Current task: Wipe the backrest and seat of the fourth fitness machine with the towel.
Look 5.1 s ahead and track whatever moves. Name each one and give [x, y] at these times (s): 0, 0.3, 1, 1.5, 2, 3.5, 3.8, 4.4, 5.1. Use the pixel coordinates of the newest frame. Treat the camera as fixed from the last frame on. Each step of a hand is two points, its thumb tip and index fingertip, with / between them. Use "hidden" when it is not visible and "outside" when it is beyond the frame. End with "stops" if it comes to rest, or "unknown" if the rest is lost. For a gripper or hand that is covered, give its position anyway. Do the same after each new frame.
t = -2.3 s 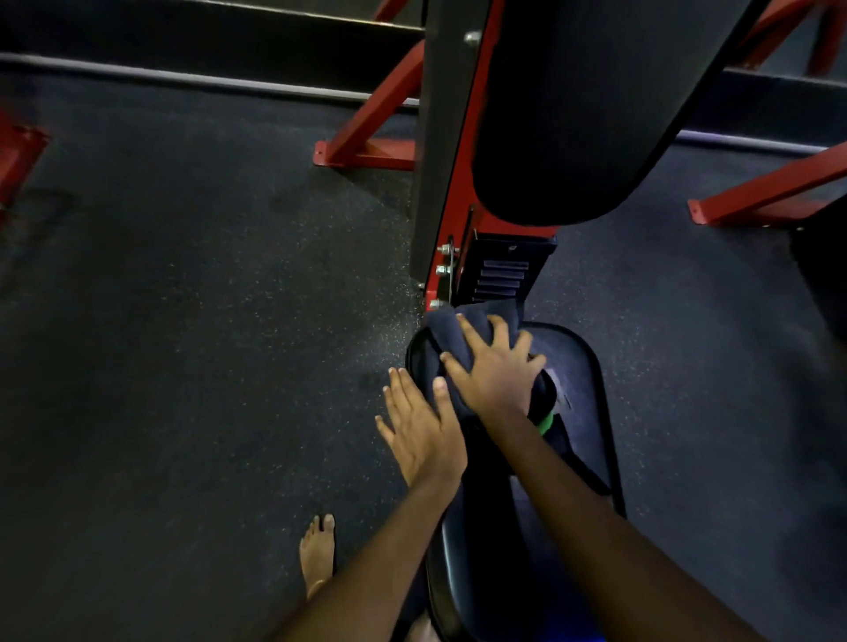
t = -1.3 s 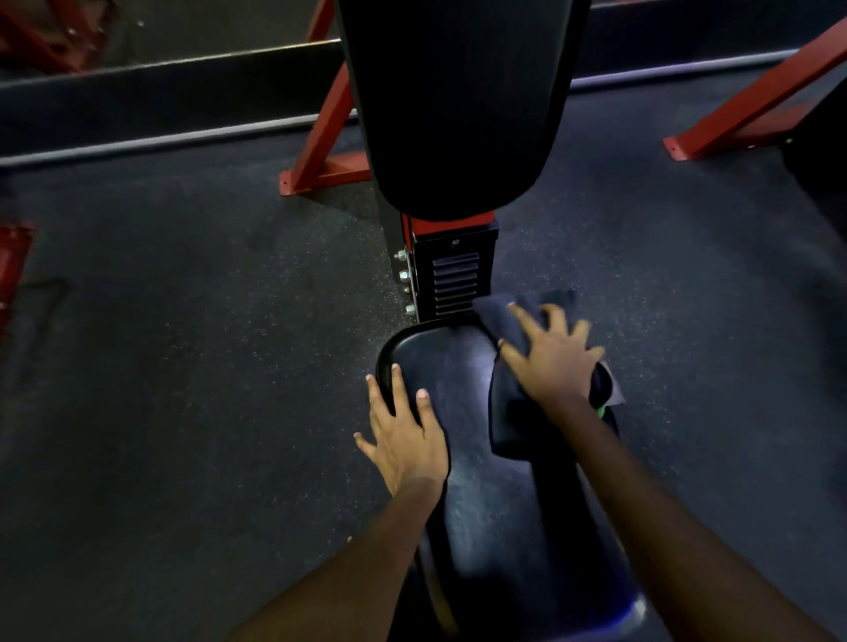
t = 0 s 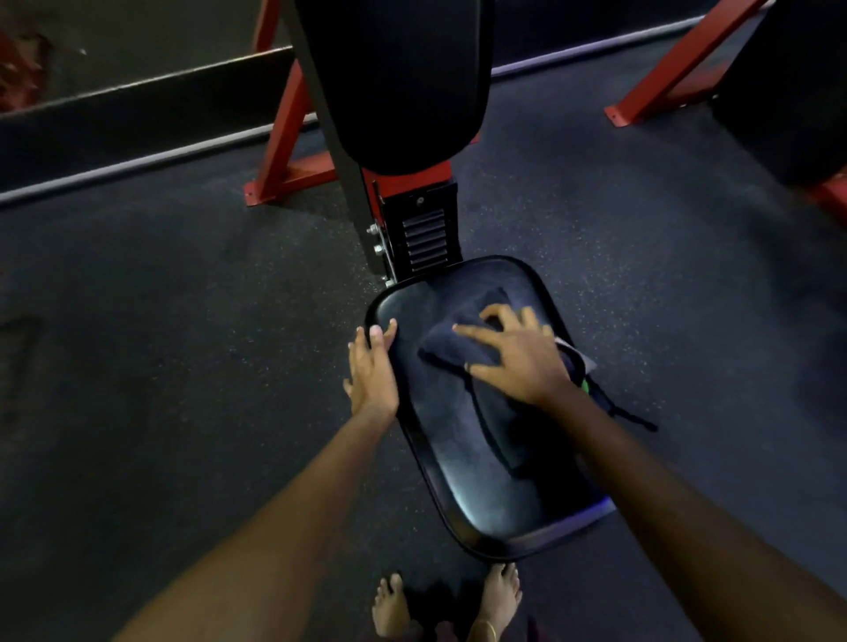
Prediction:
dark blue-grey towel with green patch: [496, 371] [478, 451] [550, 444] [557, 461] [570, 464] [572, 384] [575, 395] [575, 396] [562, 371]
left hand: [377, 324]/[396, 316] [400, 324]/[390, 318] [462, 357]/[426, 343] [496, 402]/[448, 357] [492, 397]/[455, 356] [494, 355]/[463, 321] [507, 355]/[463, 320] stops
right hand: [464, 361]/[455, 317] [436, 466]/[416, 417] [513, 420]/[523, 370] [520, 433]/[527, 386] [530, 445]/[530, 396] [544, 343]/[550, 305] [537, 369]/[536, 325] [538, 375]/[543, 331] [528, 342]/[528, 301]

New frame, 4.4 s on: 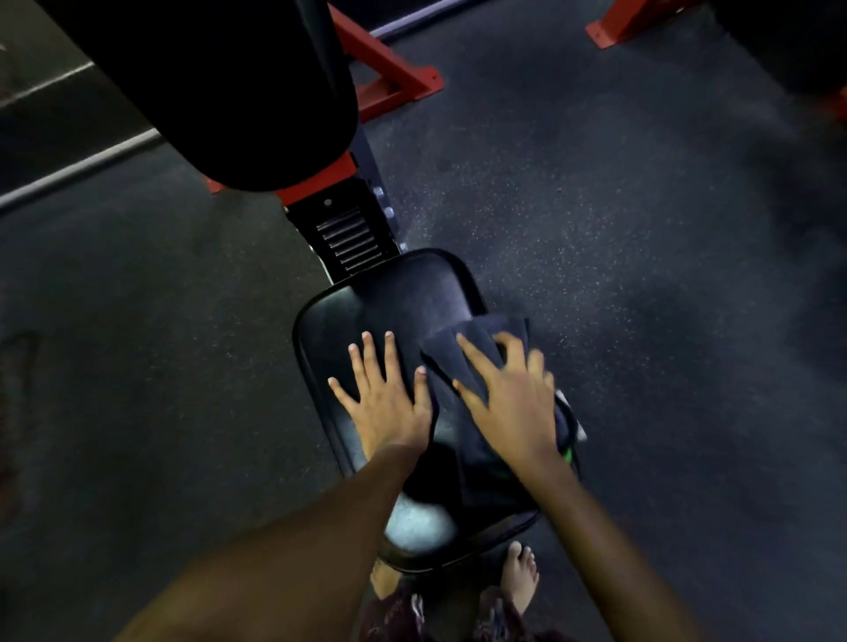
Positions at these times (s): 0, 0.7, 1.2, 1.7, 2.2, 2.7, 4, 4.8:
dark blue-grey towel with green patch: [496, 404] [483, 378] [463, 321] [512, 447] [527, 507] [521, 498] [521, 431] [492, 367]
left hand: [421, 369]/[384, 330] [419, 368]/[383, 331] [416, 371]/[383, 331] [421, 371]/[387, 331] [422, 368]/[387, 333] [420, 365]/[385, 329] [432, 346]/[379, 329] [452, 352]/[379, 332]
right hand: [460, 384]/[464, 336] [447, 349]/[448, 304] [425, 288]/[429, 249] [467, 413]/[477, 371] [520, 449]/[555, 420] [513, 439]/[536, 410] [494, 380]/[507, 334] [464, 318]/[475, 276]

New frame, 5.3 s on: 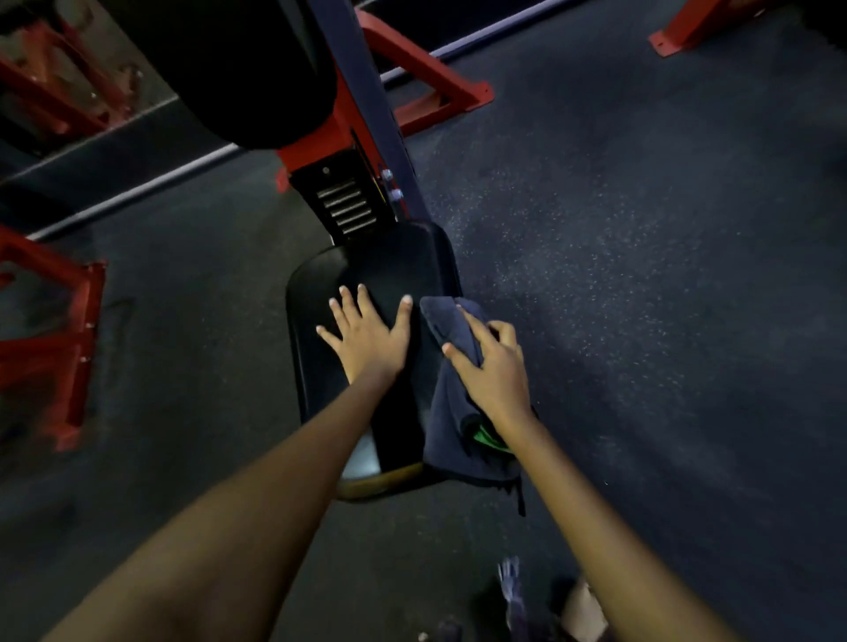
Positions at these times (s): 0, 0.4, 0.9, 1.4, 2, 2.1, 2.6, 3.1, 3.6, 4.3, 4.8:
dark blue-grey towel with green patch: [470, 390] [455, 466] [418, 476] [409, 480] [367, 464] [362, 443] [318, 355] [317, 298] [324, 289] [377, 263] [390, 301]
left hand: [402, 299]/[355, 285] [385, 376]/[376, 339] [348, 417]/[324, 370] [336, 447]/[296, 419] [284, 435]/[304, 421] [255, 437]/[293, 420] [308, 384]/[352, 432] [327, 355]/[291, 367] [335, 351]/[294, 363] [334, 350]/[288, 365] [310, 353]/[284, 348]
right hand: [447, 341]/[462, 299] [414, 450]/[423, 399] [416, 485]/[363, 485] [407, 493]/[354, 496] [335, 479]/[308, 447] [317, 452]/[303, 420] [285, 387]/[292, 359] [276, 315]/[281, 292] [279, 307]/[280, 282] [335, 241]/[348, 216] [347, 292]/[349, 257]

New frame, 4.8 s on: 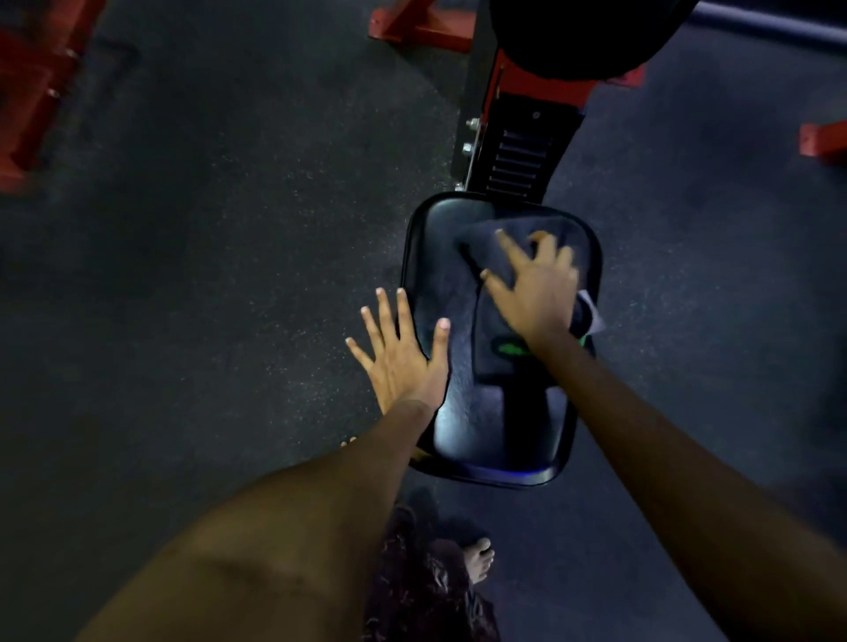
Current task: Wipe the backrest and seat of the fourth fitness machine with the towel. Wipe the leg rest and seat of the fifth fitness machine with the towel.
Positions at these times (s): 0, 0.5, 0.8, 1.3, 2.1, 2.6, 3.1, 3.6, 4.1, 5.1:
dark blue-grey towel with green patch: [523, 302] [522, 337] [495, 398] [474, 409] hidden hidden hidden hidden hidden outside
left hand: [444, 324]/[397, 289] [431, 322]/[396, 294] [465, 347]/[430, 305] [447, 395]/[439, 375] unknown
right hand: [487, 269]/[503, 231] [485, 309]/[505, 275] [461, 374]/[471, 323] [506, 364]/[529, 326] unknown

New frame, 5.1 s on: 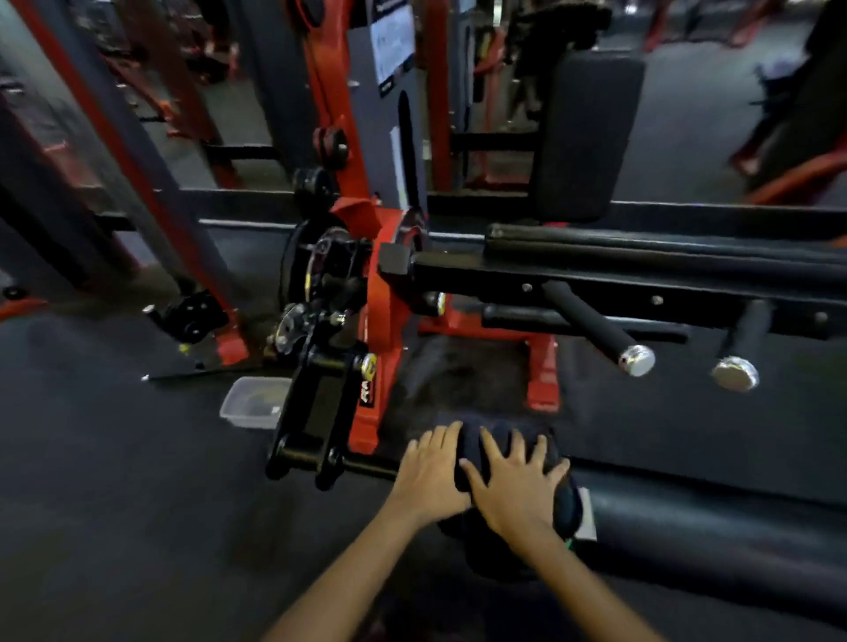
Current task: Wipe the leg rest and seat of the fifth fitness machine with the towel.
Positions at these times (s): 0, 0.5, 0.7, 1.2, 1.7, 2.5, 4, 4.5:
dark blue-grey towel with green patch: [513, 492] [559, 505] [510, 495] [501, 498] [544, 508] [596, 532] [486, 491] [498, 493]
left hand: [477, 484]/[458, 415] [469, 528]/[471, 427] [468, 515]/[468, 424] [456, 519]/[456, 438] [480, 518]/[481, 419] [481, 537]/[471, 438] [456, 497]/[454, 428] [465, 493]/[450, 416]
right hand: [465, 454]/[484, 418] [512, 455]/[546, 435] [477, 491]/[495, 472] [460, 488]/[475, 461] [498, 476]/[509, 466] [565, 496]/[578, 468] [454, 468]/[463, 446] [474, 452]/[485, 424]

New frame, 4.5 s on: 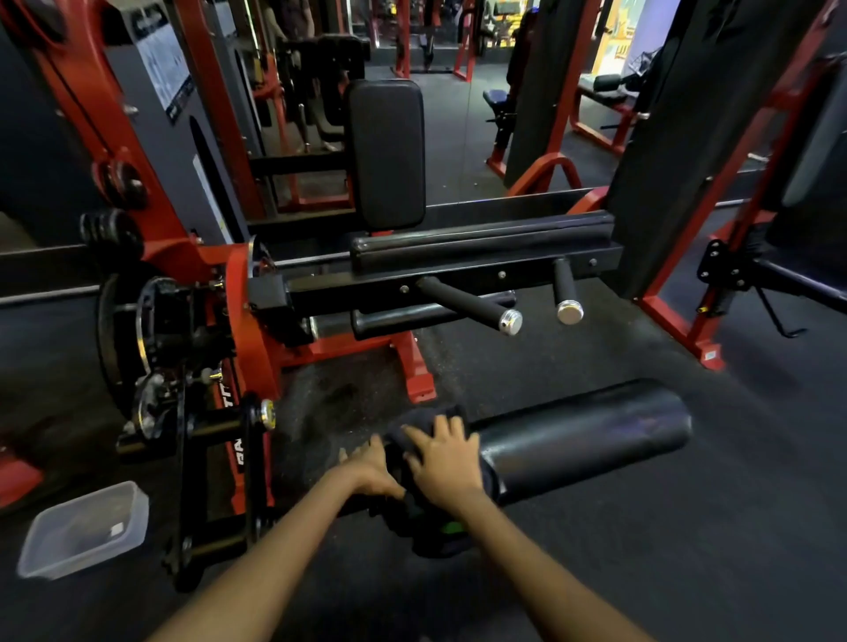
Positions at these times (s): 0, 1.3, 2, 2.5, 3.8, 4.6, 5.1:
dark blue-grey towel with green patch: [441, 477] [420, 492] [456, 493] [536, 463] [571, 456] [496, 475] [580, 454]
left hand: [411, 492]/[369, 430] [381, 513]/[360, 438] [417, 510]/[372, 415] [419, 510]/[385, 426] [431, 522]/[402, 425] [447, 506]/[417, 417] [450, 520]/[423, 428]
right hand: [409, 450]/[408, 422] [386, 504]/[381, 462] [441, 527]/[419, 481] [508, 426]/[508, 400] [547, 417]/[553, 389] [459, 474]/[467, 436] [558, 412]/[573, 389]

